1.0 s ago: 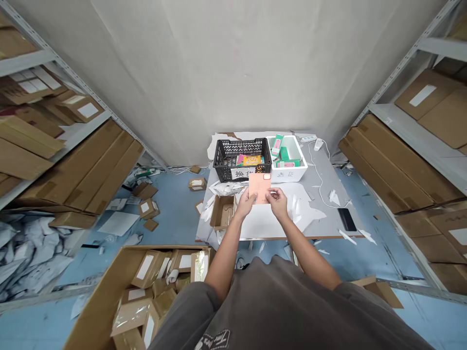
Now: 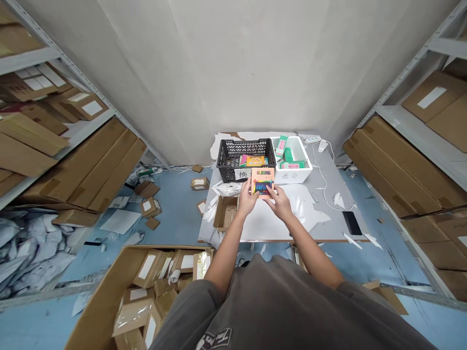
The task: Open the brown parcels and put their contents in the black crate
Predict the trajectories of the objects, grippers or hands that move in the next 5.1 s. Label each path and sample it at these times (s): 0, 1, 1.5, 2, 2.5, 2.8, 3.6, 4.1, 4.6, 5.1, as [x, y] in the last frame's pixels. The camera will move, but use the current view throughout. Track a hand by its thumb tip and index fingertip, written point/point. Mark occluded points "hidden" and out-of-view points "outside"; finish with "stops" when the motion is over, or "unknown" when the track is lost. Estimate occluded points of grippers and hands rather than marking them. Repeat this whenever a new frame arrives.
small peach-colored product box: [263, 182] [233, 165] [234, 161] stops
white wrapping sheet: [266, 218] [266, 218] [266, 218] [266, 218] [269, 220] [265, 211] [232, 217] [233, 216] [250, 212] [372, 251]
open brown cardboard box: [226, 213] [226, 213] [226, 213] [226, 213] [226, 213] [226, 213] [229, 213] [231, 213] [249, 211] [379, 251]
left hand: [261, 190]/[250, 174] [230, 162]/[226, 150] [242, 178]/[240, 164] [256, 218]/[257, 209] [254, 223]/[256, 221] [262, 220]/[266, 220] [220, 236]/[220, 224] [219, 228]/[221, 223] [236, 227]/[235, 228] [349, 254]/[350, 255]
right hand: [264, 199]/[264, 186] [240, 156]/[240, 147] [257, 175]/[260, 164] [282, 213]/[282, 206] [284, 219]/[282, 219] [270, 219]/[268, 220] [225, 216]/[227, 213] [233, 231]/[236, 222] [252, 231]/[255, 218] [375, 279]/[386, 267]

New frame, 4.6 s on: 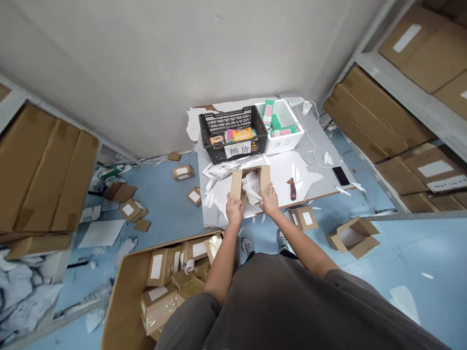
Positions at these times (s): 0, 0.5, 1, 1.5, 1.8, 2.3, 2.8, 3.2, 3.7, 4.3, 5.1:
white wrapping sheet: [251, 188] [374, 194] [391, 217] hidden hidden hidden hidden hidden hidden hidden hidden
open brown cardboard box: [251, 187] [370, 193] [388, 220] [346, 203] [333, 198] [333, 198] [333, 198] [333, 198] [333, 198] [333, 198] hidden
taped brown parcel with white label: hidden hidden hidden hidden hidden [194, 314] [194, 314] [198, 305] [173, 308] [254, 181] [264, 187]
left hand: [242, 206]/[242, 206] [349, 201]/[349, 202] [381, 212]/[383, 209] [353, 190]/[351, 179] [299, 204]/[291, 194] outside [204, 340]/[186, 349] [212, 314]/[198, 320] [189, 325]/[169, 335] [252, 200]/[242, 191] [257, 200]/[252, 190]
right hand: [260, 204]/[260, 193] [370, 215]/[377, 203] [400, 230]/[409, 219] [384, 193]/[389, 180] [325, 190]/[322, 176] [208, 309]/[184, 308] [203, 308]/[186, 306] [210, 300]/[198, 293] [198, 291]/[182, 288] [270, 190]/[266, 180] [278, 194]/[275, 185]

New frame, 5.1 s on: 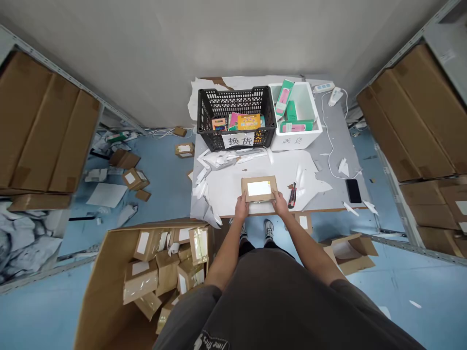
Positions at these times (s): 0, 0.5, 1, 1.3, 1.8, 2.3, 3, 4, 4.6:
taped brown parcel with white label: [259, 190] [255, 186] [256, 182] [254, 183] [257, 177] [257, 179] [257, 186] [252, 184] [248, 182]
left hand: [247, 203]/[245, 190] [248, 195]/[243, 178] [243, 189]/[239, 176] [241, 188]/[237, 178] [249, 195]/[245, 182] [243, 190]/[243, 183] [250, 196]/[244, 185] [261, 206]/[249, 187] [249, 201]/[245, 188]
right hand: [272, 200]/[271, 189] [270, 184]/[269, 178] [267, 193]/[267, 180] [269, 187]/[268, 176] [271, 185]/[271, 176] [272, 188]/[270, 182] [270, 197]/[269, 185] [269, 196]/[263, 185] [257, 199]/[257, 189]

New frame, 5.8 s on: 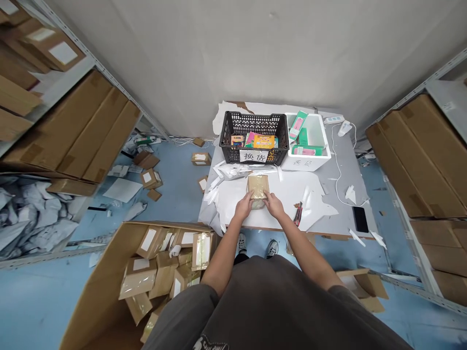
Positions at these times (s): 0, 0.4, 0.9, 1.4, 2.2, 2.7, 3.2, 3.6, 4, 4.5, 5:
taped brown parcel with white label: [258, 190] [258, 199] [258, 198] [257, 199] [257, 190] [255, 192] [255, 192] [256, 190] [253, 194] [255, 195] [265, 196]
left hand: [253, 201]/[254, 190] [252, 190]/[250, 183] [254, 218]/[254, 203] [251, 202]/[249, 195] [250, 204]/[253, 192] [252, 199]/[249, 186] [253, 209]/[250, 194] [255, 207]/[254, 194] [259, 210]/[254, 198] [262, 211]/[257, 199] [269, 213]/[266, 202]
right hand: [265, 200]/[264, 191] [262, 187]/[263, 181] [265, 215]/[264, 203] [265, 200]/[262, 192] [265, 205]/[263, 192] [263, 192]/[262, 184] [261, 205]/[261, 197] [289, 202]/[292, 192] [309, 214]/[312, 208] [299, 213]/[302, 214] [300, 213]/[304, 211]

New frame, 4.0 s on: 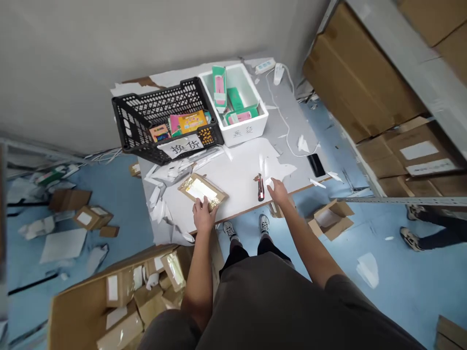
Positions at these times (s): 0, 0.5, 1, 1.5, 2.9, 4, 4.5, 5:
taped brown parcel with white label: [203, 193] [206, 192] [218, 188] [220, 188] [220, 191] [225, 194] [223, 187] [222, 187]
red and black utility knife: [260, 188] [260, 188] [261, 187] [255, 181] [220, 194] [238, 209] [238, 203] [252, 197]
left hand: [217, 206]/[207, 196] [221, 206]/[210, 196] [228, 204]/[222, 195] [215, 193]/[201, 178] [213, 195]/[205, 182] [214, 196]/[207, 182] [213, 190]/[204, 177] [223, 204]/[231, 194]
right hand: [269, 186]/[271, 179] [262, 188]/[266, 187] [263, 187]/[266, 183] [257, 188]/[259, 184] [230, 201]/[226, 194] [245, 219]/[239, 206] [246, 211]/[239, 199] [255, 202]/[254, 190]

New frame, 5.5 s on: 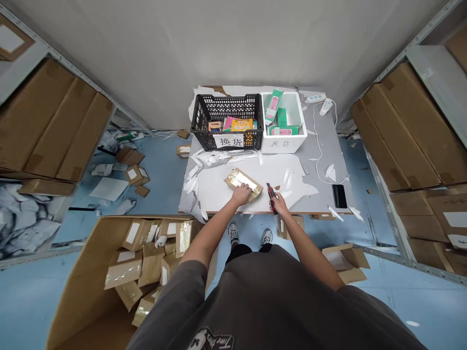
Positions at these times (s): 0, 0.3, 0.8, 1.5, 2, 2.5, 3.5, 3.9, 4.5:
red and black utility knife: [271, 196] [270, 196] [262, 193] [263, 196] [261, 202] [272, 196] [264, 193] [264, 191] [268, 193]
left hand: [248, 202]/[252, 192] [250, 202]/[252, 189] [249, 198]/[250, 190] [249, 200]/[250, 188] [250, 200]/[250, 185] [248, 191]/[250, 181] [247, 190]/[250, 184] [247, 190]/[250, 184] [248, 188]/[249, 180]
right hand: [271, 196]/[271, 195] [269, 195]/[270, 195] [265, 195]/[264, 193] [263, 196]/[262, 198] [260, 202]/[260, 204] [274, 195]/[272, 200] [264, 196]/[264, 193] [266, 195]/[266, 192] [266, 195]/[269, 192]

